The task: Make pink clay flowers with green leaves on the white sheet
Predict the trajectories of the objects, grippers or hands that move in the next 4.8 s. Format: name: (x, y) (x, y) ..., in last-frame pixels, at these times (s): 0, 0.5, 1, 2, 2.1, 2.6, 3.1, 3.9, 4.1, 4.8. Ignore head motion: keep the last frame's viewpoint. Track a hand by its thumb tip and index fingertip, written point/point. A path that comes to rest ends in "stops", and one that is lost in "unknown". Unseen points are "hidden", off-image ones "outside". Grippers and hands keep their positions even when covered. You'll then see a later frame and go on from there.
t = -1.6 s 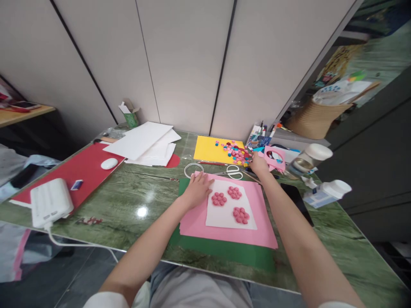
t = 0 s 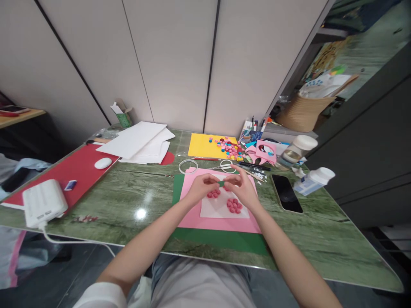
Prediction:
right hand: (227, 184)/(231, 167) (225, 188)/(220, 183) stops

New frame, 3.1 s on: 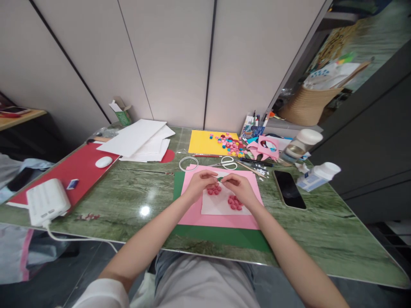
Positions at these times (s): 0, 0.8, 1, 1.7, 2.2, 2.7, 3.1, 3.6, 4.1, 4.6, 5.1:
right hand: (224, 183)/(222, 183) (226, 183)/(222, 182) (226, 183)/(221, 182) (228, 181)/(221, 180) (229, 181)/(219, 179) (230, 182)/(219, 181) (230, 183)/(219, 180) (231, 184)/(220, 182) (233, 178)/(228, 175) (226, 182)/(227, 185) (226, 181)/(227, 185)

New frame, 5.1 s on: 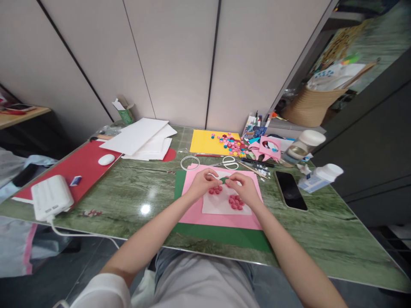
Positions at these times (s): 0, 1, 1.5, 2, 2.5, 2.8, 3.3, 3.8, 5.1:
white tape roll: (190, 163) (189, 161) (213, 169) (218, 172) (218, 172) (215, 171) (214, 171) (217, 173) (177, 164)
left hand: (223, 182)/(218, 177) (195, 168)/(197, 167) (217, 178)/(216, 178) (224, 185)/(222, 184) (224, 185)/(223, 184) (224, 184)/(222, 183) (222, 184)/(220, 185) (224, 188)/(224, 188) (223, 180)/(224, 180)
right hand: (228, 181)/(228, 185) (234, 181)/(236, 184) (236, 176)/(233, 177) (232, 181)/(228, 180) (235, 179)/(231, 176) (231, 181)/(228, 179) (231, 181)/(229, 181) (238, 176)/(237, 178) (230, 183)/(223, 179)

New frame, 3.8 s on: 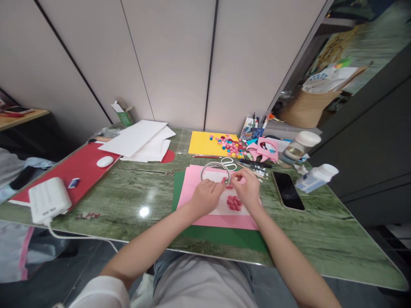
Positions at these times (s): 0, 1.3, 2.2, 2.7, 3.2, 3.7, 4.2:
green leaf: hidden hidden hidden hidden (228, 181) (225, 182) (218, 180)
white tape roll: (215, 174) (175, 166) stops
left hand: (222, 189)/(222, 189) (221, 181)/(222, 181) (219, 180)/(220, 184) (218, 180)/(220, 182) (216, 180)/(218, 176) (219, 182)/(218, 176) (219, 181)/(217, 177)
right hand: (235, 177)/(234, 179) (228, 184)/(221, 180) (229, 184)/(219, 180) (230, 184)/(221, 180) (231, 182)/(229, 170) (230, 179)/(231, 165) (228, 182)/(224, 181)

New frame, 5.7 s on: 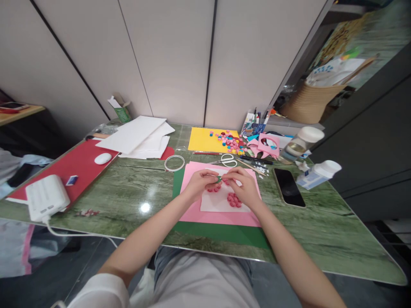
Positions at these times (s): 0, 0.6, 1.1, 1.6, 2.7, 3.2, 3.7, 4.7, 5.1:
right hand: (231, 179)/(222, 178) (230, 181)/(221, 179) (230, 182)/(221, 179) (229, 182)/(220, 179) (224, 182)/(224, 185) (225, 180)/(224, 182) (225, 180)/(225, 184) (229, 176)/(228, 180) (234, 178)/(232, 176)

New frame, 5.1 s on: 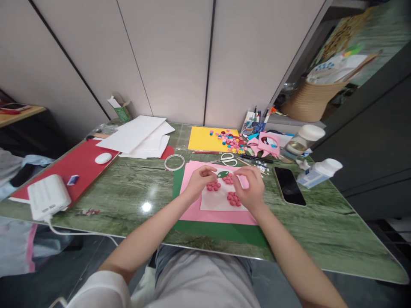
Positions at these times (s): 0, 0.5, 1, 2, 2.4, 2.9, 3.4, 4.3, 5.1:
right hand: (234, 177)/(232, 175) (224, 180)/(222, 181) (224, 180)/(222, 183) (224, 180)/(222, 182) (224, 180)/(222, 182) (225, 180)/(224, 182) (252, 166)/(250, 167) (235, 172)/(233, 174) (229, 177)/(228, 179)

